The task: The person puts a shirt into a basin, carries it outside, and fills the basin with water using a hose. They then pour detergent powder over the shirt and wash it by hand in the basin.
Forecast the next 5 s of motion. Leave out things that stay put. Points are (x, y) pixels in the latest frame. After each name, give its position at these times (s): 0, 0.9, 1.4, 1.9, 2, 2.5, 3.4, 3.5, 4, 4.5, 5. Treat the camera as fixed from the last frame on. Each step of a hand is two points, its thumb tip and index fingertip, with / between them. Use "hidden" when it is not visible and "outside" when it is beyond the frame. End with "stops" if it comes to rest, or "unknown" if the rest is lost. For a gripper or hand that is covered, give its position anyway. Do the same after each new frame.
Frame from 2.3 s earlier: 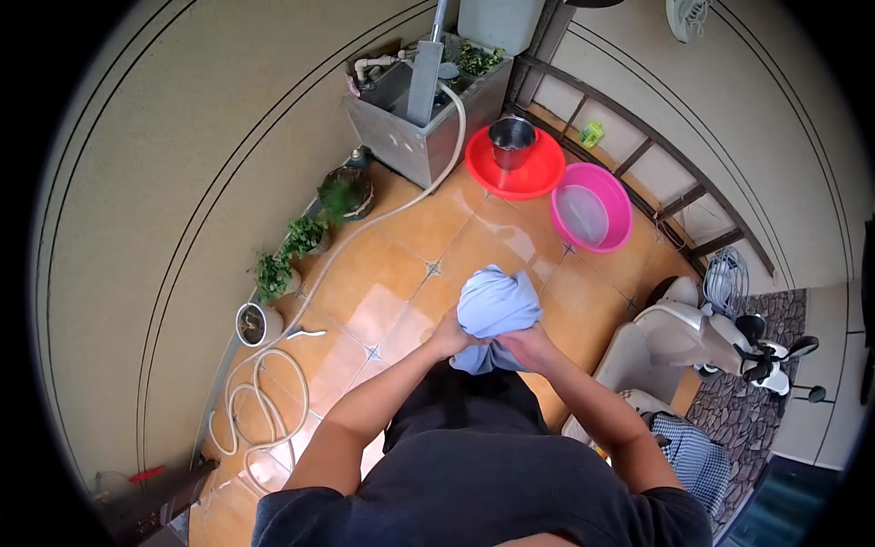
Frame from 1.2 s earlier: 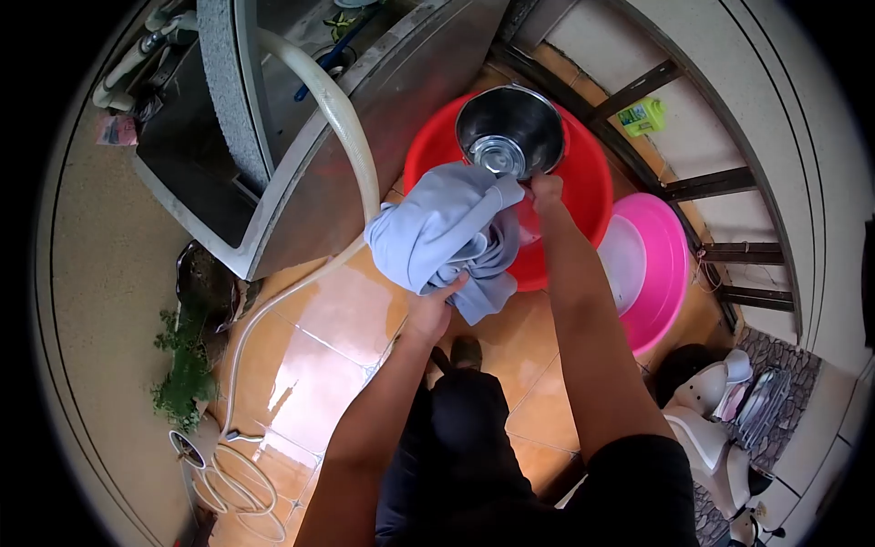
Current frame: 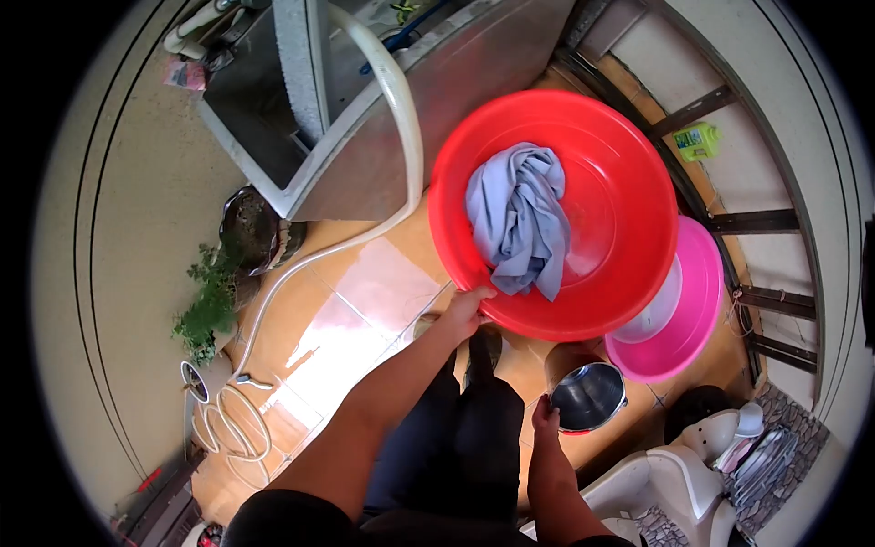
light blue shirt: (518, 219) (159, 439) (194, 544) outside outside outside outside outside outside outside (272, 546)
red plastic basin: (552, 215) (160, 413) (158, 525) outside outside outside outside outside outside outside (277, 545)
white hose: (232, 427) (232, 427) (232, 427) (232, 427) (232, 427) (232, 427) (232, 427) (232, 427) (232, 427) (232, 427) (209, 413)
pink detergent packet: (186, 74) (186, 74) (186, 74) (186, 74) (186, 74) (195, 66) outside outside (177, 519) (189, 487) (206, 458)
left hand: (493, 292)/(492, 282) outside/(220, 544) outside outside outside outside outside outside outside outside outside
right hand: (558, 407)/(551, 396) (595, 305)/(612, 272) outside outside outside (192, 85)/(212, 68) outside outside (165, 511)/(168, 507) (182, 479)/(183, 477) (200, 454)/(200, 448)

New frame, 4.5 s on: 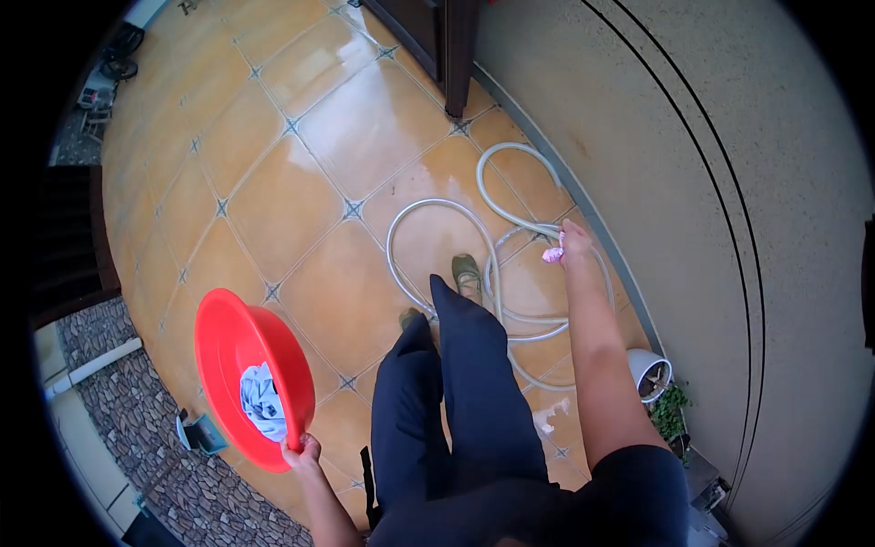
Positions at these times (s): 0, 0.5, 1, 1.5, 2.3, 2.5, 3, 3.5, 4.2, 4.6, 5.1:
light blue shirt: (262, 401) (269, 287) (225, 342) (136, 298) (166, 99) (195, 43) outside outside outside outside outside
red plastic basin: (254, 380) (261, 280) (228, 325) (149, 279) (173, 104) (204, 47) outside outside outside (395, 0) outside
white hose: (499, 260) (506, 160) (527, 182) (477, 102) (385, 30) (364, 4) outside outside (381, 21) (386, 42) (387, 37)
pink detergent packet: (554, 252) (481, 169) (509, 209) (397, 136) (310, 12) outside outside outside outside (368, 2) outside
left hand: (283, 434)/(285, 433) (285, 329)/(287, 331) (229, 397)/(232, 399) (139, 355)/(142, 358) (157, 111)/(156, 113) (187, 52)/(187, 55) outside outside outside outside outside
right hand: (563, 219)/(562, 223) (483, 144)/(494, 153) (496, 165)/(510, 160) (404, 81)/(427, 92) outside/(332, 3) outside outside outside outside (376, 3)/(378, 5) outside

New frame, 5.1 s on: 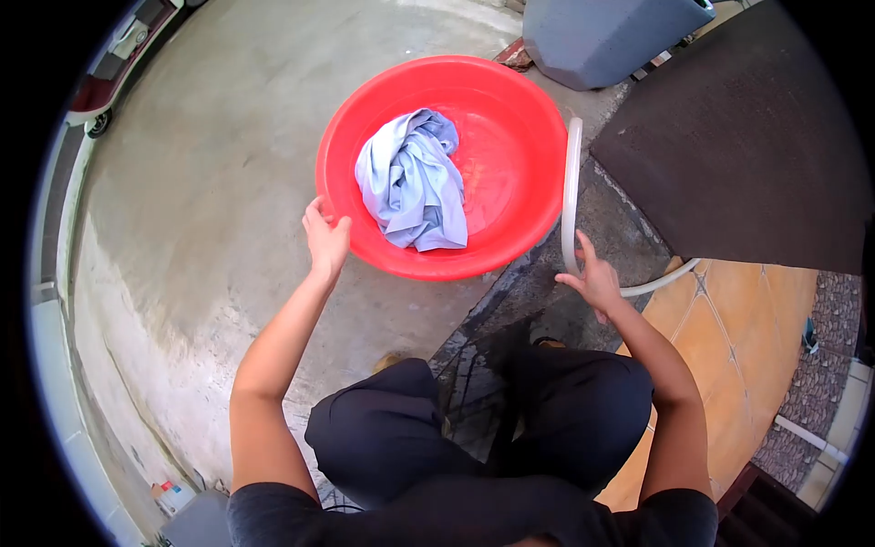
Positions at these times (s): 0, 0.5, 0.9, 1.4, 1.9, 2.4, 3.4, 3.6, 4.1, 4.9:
light blue shirt: (412, 179) (413, 184) (443, 191) (429, 176) stops
white hose: (569, 219) (539, 214) (531, 236) (547, 223) (541, 240) (534, 238) stops
pink detergent packet: (602, 317) (633, 299) (638, 306) (636, 308) (600, 294) (585, 206) (534, 197) (555, 132) (509, 52) (482, 84)
left hand: (345, 217)/(321, 199) (431, 185)/(393, 147) (462, 182)/(450, 161) (388, 158)/(377, 152) (522, 228)/(534, 217) (507, 229)/(520, 219) (526, 217)/(514, 201) (528, 232)/(518, 206) (526, 244)/(519, 228) (520, 245)/(518, 227)
right hand: (565, 269)/(583, 234) (584, 264)/(571, 223) (587, 280)/(560, 230) (590, 275)/(571, 224) (563, 272)/(548, 226) (608, 211)/(610, 137) (550, 190)/(539, 195) (585, 140)/(582, 131) (540, 49)/(550, 31) (516, 69)/(522, 50)

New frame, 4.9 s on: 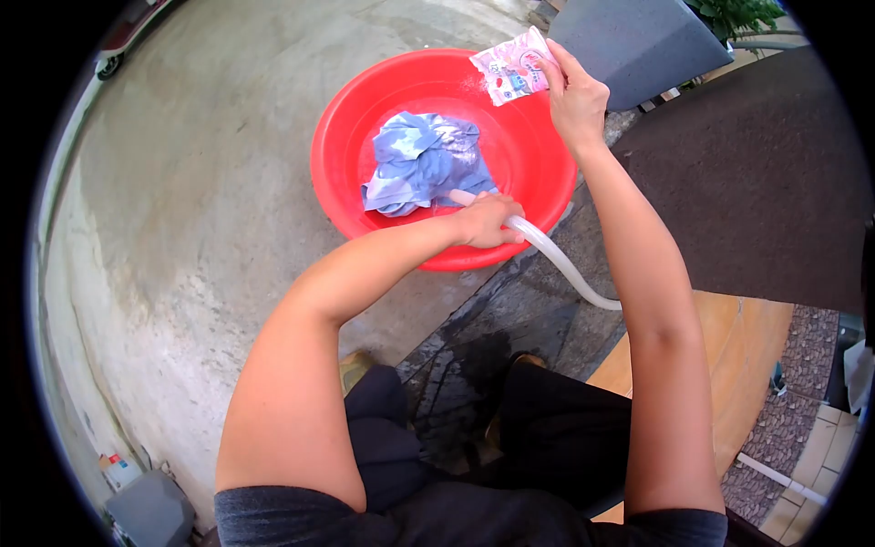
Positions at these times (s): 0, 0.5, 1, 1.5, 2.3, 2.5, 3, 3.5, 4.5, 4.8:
white hose: (530, 232) (529, 231) (530, 233) (535, 235) (529, 235) (527, 234) (524, 231) (521, 227) (588, 199) (588, 199)
pink detergent packet: (514, 67) (497, 68) (517, 82) (519, 91) (533, 179) (526, 159) (548, 144) (550, 188) (619, 139) (625, 132)
left hand: (518, 243)/(518, 225) (519, 239)/(522, 222) (519, 240)/(519, 224) (519, 241)/(519, 225) (519, 242)/(519, 225) (510, 230)/(521, 221) (506, 202)/(518, 190) (506, 185)/(503, 169) (499, 166)/(499, 143) (471, 165)/(460, 145)
right hand: (550, 58)/(558, 43) (525, 64)/(531, 45) (535, 77)/(536, 55) (539, 88)/(532, 67) (550, 172)/(530, 156) (557, 171)/(541, 154) (576, 144)/(577, 149) (575, 203)/(563, 209) (626, 161)/(620, 164) (628, 158)/(615, 153)

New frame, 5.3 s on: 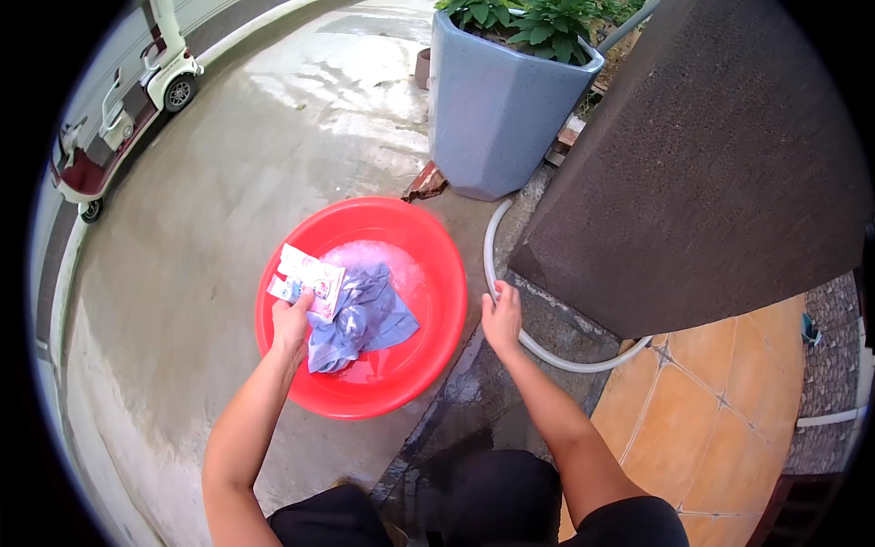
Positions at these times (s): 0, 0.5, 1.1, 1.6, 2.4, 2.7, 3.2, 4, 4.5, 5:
white hose: (492, 287) (506, 319) (572, 161) (572, 120) outside outside (641, 68) (615, 86) (585, 134) (580, 131)
pink detergent packet: (306, 282) (256, 297) (195, 300) (251, 278) (425, 217) (361, 265) (329, 305) (328, 312) (332, 301) (280, 308)
left hand: (309, 287)/(311, 282) (254, 306)/(258, 298) (194, 308)/(199, 303) (248, 285)/(252, 280) (414, 228)/(420, 214) (356, 274)/(363, 263) (326, 311)/(329, 298) (328, 319)/(329, 305) (330, 306)/(335, 293) (266, 262)/(274, 251)
right hand: (484, 296)/(497, 285) (508, 333)/(521, 324) (557, 169)/(568, 192) (566, 121)/(574, 126) outside outside outside (612, 32)/(614, 38) (611, 26)/(615, 38) (251, 234)/(239, 199)

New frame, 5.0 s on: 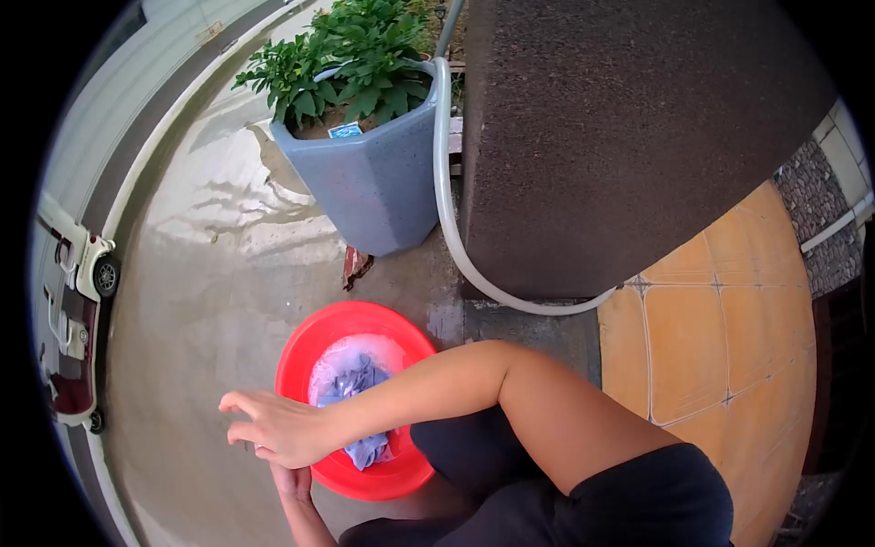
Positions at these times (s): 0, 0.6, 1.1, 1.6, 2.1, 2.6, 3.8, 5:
white hose: (444, 191) (444, 191) (407, 228) (412, 231) (374, 291) stops
pink detergent packet: (308, 454) (274, 479) (287, 484) (294, 493) (239, 498) hidden hidden hidden
left hand: (276, 434)/(275, 418) (275, 482)/(272, 470) (288, 488)/(285, 476) (297, 496)/(293, 483) (241, 503)/(242, 492) unknown
right hand: (260, 447)/(236, 433) (420, 256)/(433, 254) (451, 191)/(446, 200) (446, 188)/(455, 204) (361, 330)/(360, 319) unknown

